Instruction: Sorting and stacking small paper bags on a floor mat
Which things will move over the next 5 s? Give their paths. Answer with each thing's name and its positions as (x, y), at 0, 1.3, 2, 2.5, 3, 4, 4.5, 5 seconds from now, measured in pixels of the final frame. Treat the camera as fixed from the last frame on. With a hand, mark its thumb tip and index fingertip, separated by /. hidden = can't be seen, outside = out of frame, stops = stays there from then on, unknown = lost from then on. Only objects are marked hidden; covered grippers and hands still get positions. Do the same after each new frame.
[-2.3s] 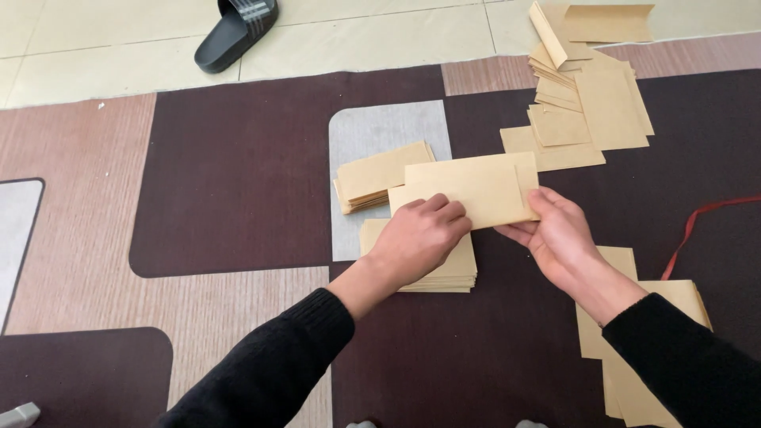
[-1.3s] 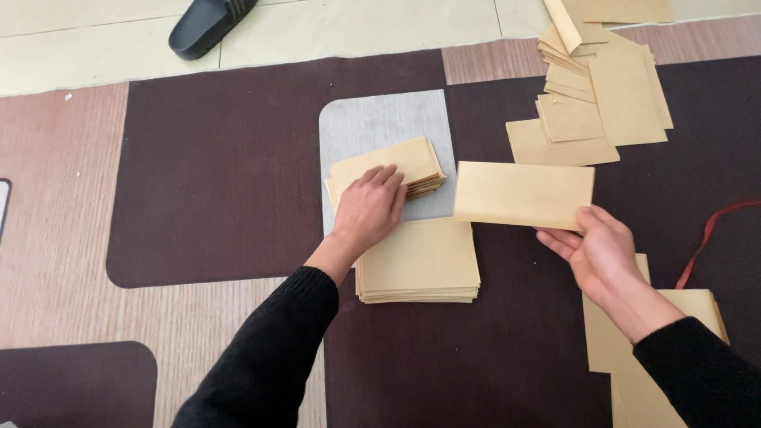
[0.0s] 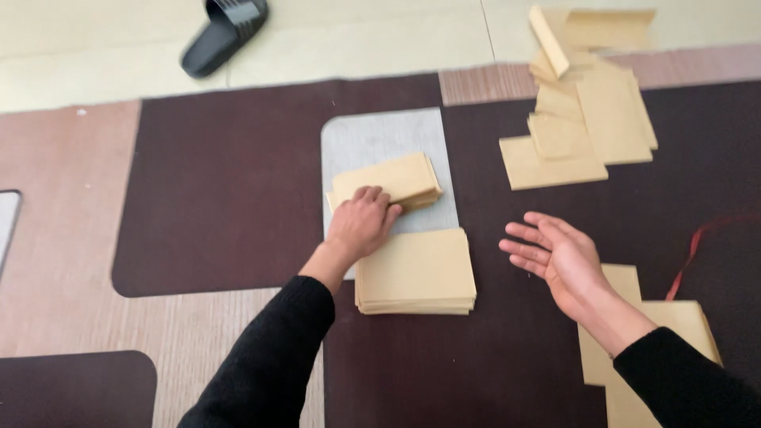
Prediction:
narrow brown paper bag: (384, 180) (398, 200) stops
brown paper bag: (601, 333) (601, 333) (601, 333) (622, 334) (601, 285) (434, 269) (431, 265) (417, 268)
brown paper bag: hidden hidden hidden hidden (649, 359) (649, 359) (649, 359) (607, 308)
left hand: (395, 208)/(383, 204) (504, 134)/(494, 111) (513, 228)/(519, 235) (475, 239)/(482, 244) (478, 229)/(471, 208) (391, 267)/(375, 274) (396, 267)/(368, 268) (384, 250)/(371, 253)
right hand: (548, 221)/(530, 216) (494, 134)/(502, 86) (597, 324)/(629, 319) (631, 308)/(634, 310) (620, 247)/(616, 235) (479, 264)/(492, 273) (484, 255)/(503, 266) (587, 294)/(631, 258)

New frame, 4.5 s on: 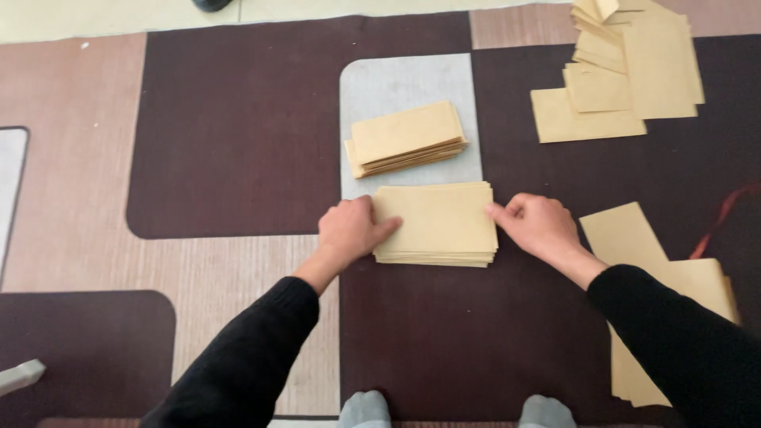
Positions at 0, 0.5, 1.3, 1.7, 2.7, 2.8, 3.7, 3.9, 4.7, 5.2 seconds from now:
brown paper bag: (434, 219) (419, 223) hidden hidden hidden hidden hidden hidden hidden hidden
brown paper bag: (627, 246) (610, 257) (457, 217) (430, 218) (431, 221) (432, 220) (428, 230) stops
left hand: (398, 223)/(370, 225) (385, 204)/(372, 208) (412, 196)/(404, 197) (391, 204)/(385, 213) (391, 219)/(365, 226) (394, 217)/(363, 231) (389, 181)/(373, 169) (447, 187)/(438, 177) (427, 182)/(414, 209) (415, 174)/(406, 168)
right hand: (488, 211)/(507, 223) (592, 251)/(639, 215) (494, 235)/(506, 236) (492, 209)/(498, 211) (486, 230)/(497, 229) (487, 226)/(496, 228) (485, 282)/(475, 288) (430, 296)/(418, 291) (406, 279)/(398, 266) (629, 280)/(638, 281)

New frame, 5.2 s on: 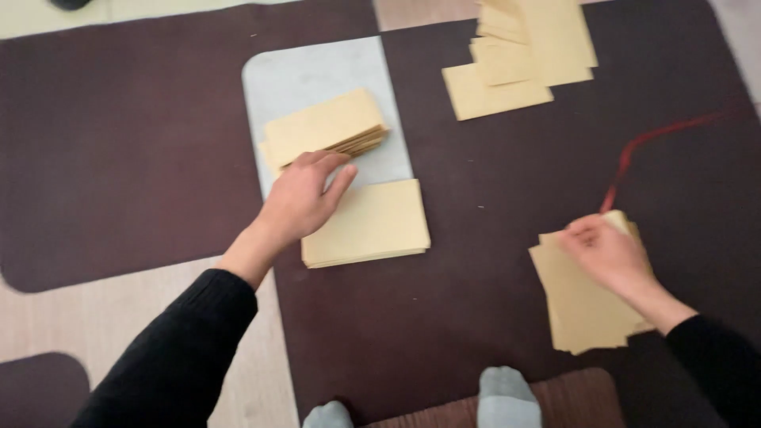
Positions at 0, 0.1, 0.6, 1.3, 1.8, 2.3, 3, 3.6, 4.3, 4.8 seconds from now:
brown paper bag: (594, 279) (606, 279) (595, 284) (543, 198) (468, 355) (379, 249) (375, 252) (373, 296) (373, 296) hidden
brown paper bag: hidden hidden hidden (548, 275) (548, 275) (548, 275) (548, 275) (537, 233) (413, 251) (387, 236)
left hand: (351, 171)/(341, 164) (362, 176)/(354, 164) (372, 193)/(362, 174) (383, 207)/(376, 192) (411, 201)/(403, 186) (350, 221)/(338, 230) (354, 234)/(323, 242) (349, 233)/(334, 227) (348, 212)/(343, 219) (335, 229)/(326, 238)
right hand: (568, 240)/(575, 240) (595, 250)/(613, 254) (601, 257)/(609, 246) (561, 185)/(566, 180) (456, 187)/(444, 176) (439, 201)/(451, 207) (436, 209)/(457, 215) (519, 193)/(528, 175) (456, 220)/(455, 212) (433, 211)/(446, 215)

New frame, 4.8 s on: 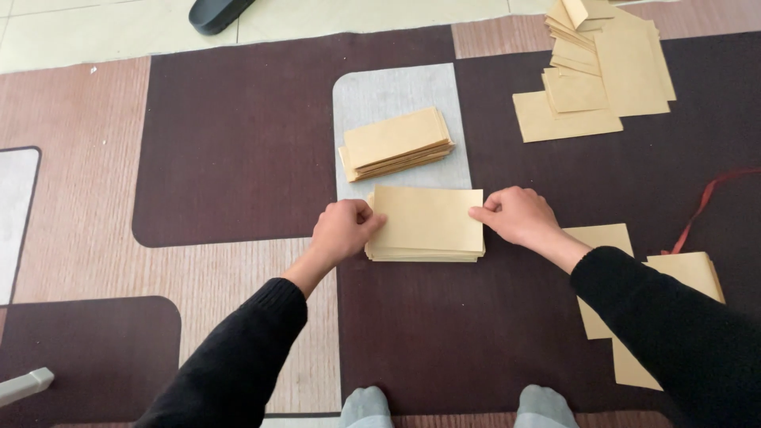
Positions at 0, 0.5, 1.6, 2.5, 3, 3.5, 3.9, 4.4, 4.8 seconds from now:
brown paper bag: (427, 219) (422, 218) (427, 239) hidden hidden hidden hidden hidden hidden
brown paper bag: (601, 267) (601, 267) (529, 182) (431, 215) (435, 214) (435, 214) (435, 214) (435, 214) hidden
brown paper bag: hidden hidden hidden hidden (650, 316) (638, 298) (667, 287) (541, 256) (429, 199)
left hand: (379, 220)/(369, 228) (381, 222)/(364, 235) (438, 204)/(430, 205) (387, 213)/(373, 224) (378, 183)/(360, 207) (458, 183)/(435, 201) (453, 183)/(433, 201) (489, 225)/(480, 198) (374, 196)/(369, 201)
right hand: (473, 215)/(486, 222) (480, 208)/(497, 217) (582, 164)/(573, 155) (481, 209)/(495, 222) (573, 197)/(585, 212) (631, 301)/(679, 287) (696, 274)/(697, 269) (517, 226)/(518, 223) (494, 192)/(495, 197)

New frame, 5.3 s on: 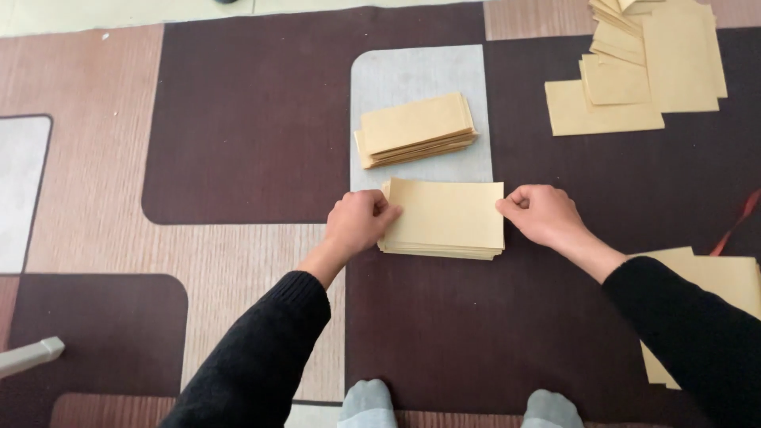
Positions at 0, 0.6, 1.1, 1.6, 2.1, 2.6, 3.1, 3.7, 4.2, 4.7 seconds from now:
brown paper bag: (444, 215) (458, 225) (458, 225) (458, 225) (458, 225) (458, 225) hidden hidden hidden hidden
brown paper bag: hidden hidden (672, 311) (672, 301) (641, 234) (485, 227) (455, 217) (465, 225) stops
brown paper bag: hidden hidden hidden hidden (645, 304) (645, 304) (645, 304) (629, 289) (637, 283) (483, 225)
left hand: (394, 213)/(383, 220) (387, 191)/(371, 207) (464, 193)/(440, 208) (462, 199)/(438, 214) (454, 202)/(440, 211) (421, 203)/(404, 209) (405, 216)/(388, 226) (401, 193)/(377, 215) (482, 222)/(464, 225) (413, 202)/(404, 205)
right hand: (502, 205)/(509, 212) (611, 221)/(622, 229) (665, 310)/(705, 291) (673, 279)/(682, 260) (657, 221)/(658, 213) (521, 234)/(526, 234) (496, 218)/(515, 235) (613, 253)/(643, 230) (606, 257)/(607, 251) (527, 227)/(531, 229)

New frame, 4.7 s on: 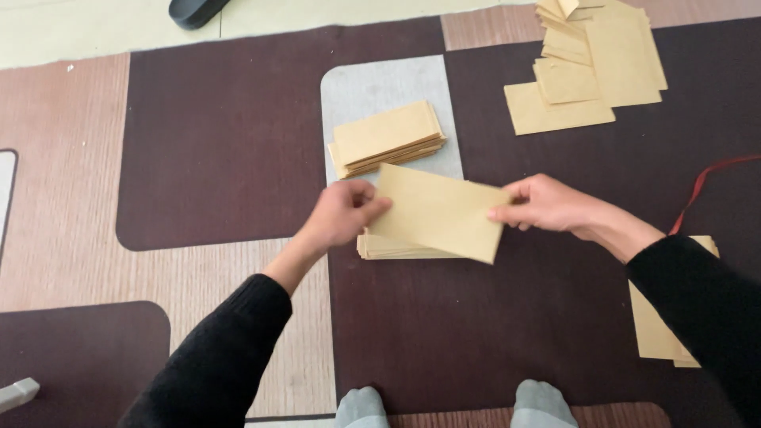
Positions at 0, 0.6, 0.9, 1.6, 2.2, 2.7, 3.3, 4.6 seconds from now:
brown paper bag: (436, 213) (421, 212) (421, 209) (429, 217) stops
small bunch of brown paper bags: (672, 303) (672, 303) (672, 303) (663, 285) (612, 234) (569, 259) (580, 279) (580, 279)
narrow brown paper bag: hidden hidden hidden hidden hidden hidden (584, 209) (389, 114)
left hand: (383, 203)/(375, 208) (379, 221)/(365, 232) (378, 219)/(361, 236) (447, 202)/(426, 218) (430, 208)/(416, 221) (431, 210)/(421, 217) (449, 214)/(439, 217) (394, 139)/(394, 137)
right hand: (491, 217)/(497, 220) (476, 210)/(484, 215) (476, 209)/(490, 221) (678, 287)/(706, 277) (608, 221)/(600, 215) (552, 270)/(573, 216) (606, 194)/(620, 192) (527, 249)/(544, 219)

